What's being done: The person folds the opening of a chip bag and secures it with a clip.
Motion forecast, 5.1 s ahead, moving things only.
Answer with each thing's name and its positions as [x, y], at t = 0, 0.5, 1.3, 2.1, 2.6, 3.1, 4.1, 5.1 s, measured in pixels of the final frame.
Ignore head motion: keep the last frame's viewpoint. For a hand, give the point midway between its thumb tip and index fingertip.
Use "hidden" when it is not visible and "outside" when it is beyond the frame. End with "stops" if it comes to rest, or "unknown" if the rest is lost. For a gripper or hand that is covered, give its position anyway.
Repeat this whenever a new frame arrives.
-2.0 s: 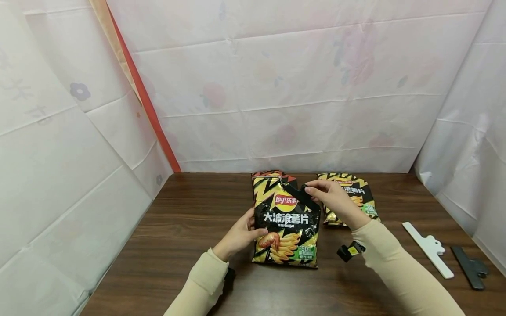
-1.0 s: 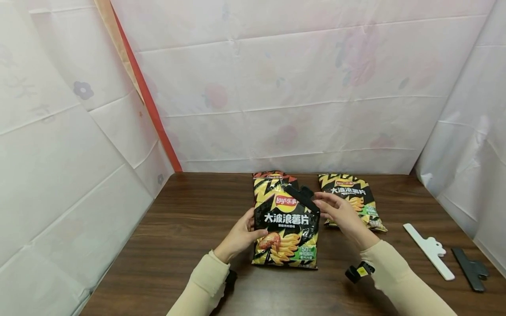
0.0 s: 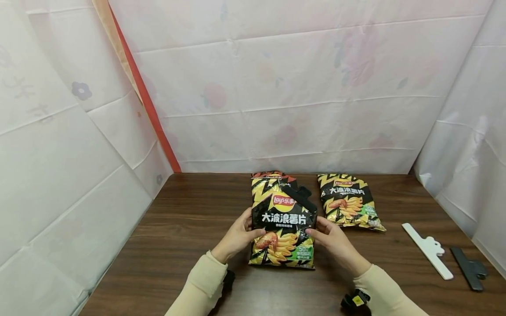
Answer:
yellow and black chip bag with black clip: [283, 224] [277, 223] [261, 220] [241, 217] [231, 215] [223, 211] [213, 204] [215, 199]
left hand: [258, 218] [252, 218] [235, 218] [215, 218] [204, 215] [195, 213] [187, 205] [188, 195]
right hand: [300, 224] [294, 223] [275, 222] [255, 218] [244, 214] [239, 208] [230, 200] [229, 194]

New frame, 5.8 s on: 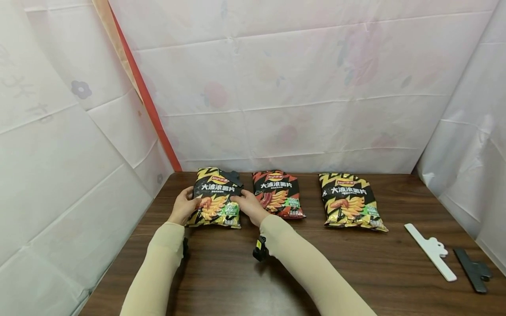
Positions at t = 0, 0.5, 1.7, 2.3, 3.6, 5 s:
left hand: [189, 193] [190, 195] [197, 190] [217, 182] [249, 192] [250, 192]

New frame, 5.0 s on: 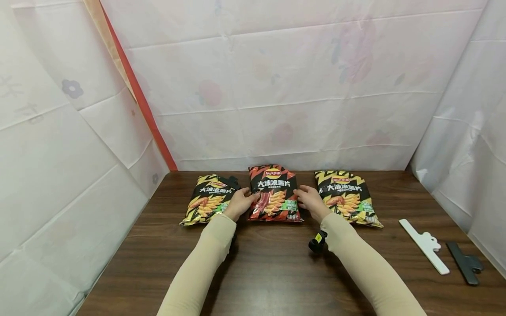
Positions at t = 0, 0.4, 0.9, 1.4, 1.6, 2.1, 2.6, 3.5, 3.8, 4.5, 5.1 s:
red and black chip bag: [274, 192] [275, 195] [276, 199] [276, 200] [277, 202] [278, 204] [279, 207] [280, 215] stops
left hand: [247, 190] [249, 193] [250, 196] [249, 197] [250, 197] [250, 199] [252, 202] [253, 208] [254, 209] [255, 212] [256, 214]
right hand: [292, 188] [292, 189] [292, 190] [294, 191] [293, 193] [295, 197] [296, 199] [299, 206] [300, 208] [303, 205] [303, 193]

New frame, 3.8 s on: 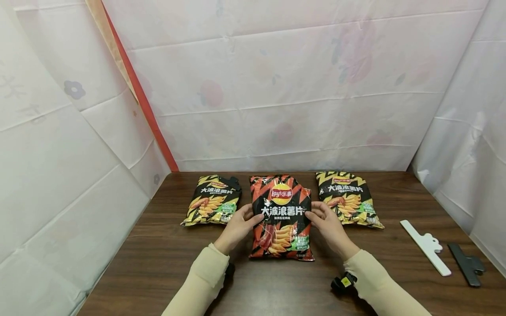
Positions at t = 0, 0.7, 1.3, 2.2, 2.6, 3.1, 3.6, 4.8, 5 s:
left hand: [255, 209] [256, 212] [257, 214] [256, 217] [254, 212] [246, 192] [252, 179] [279, 178] [280, 181]
right hand: [301, 209] [304, 206] [304, 194] [301, 197] stops

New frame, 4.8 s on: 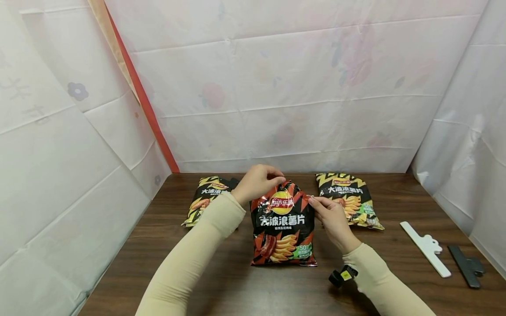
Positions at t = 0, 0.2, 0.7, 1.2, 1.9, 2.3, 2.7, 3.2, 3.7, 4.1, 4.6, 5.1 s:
left hand: [280, 180] [280, 183] [281, 185] [281, 185] [280, 185] [280, 184] [279, 185] [277, 185] [277, 188] stops

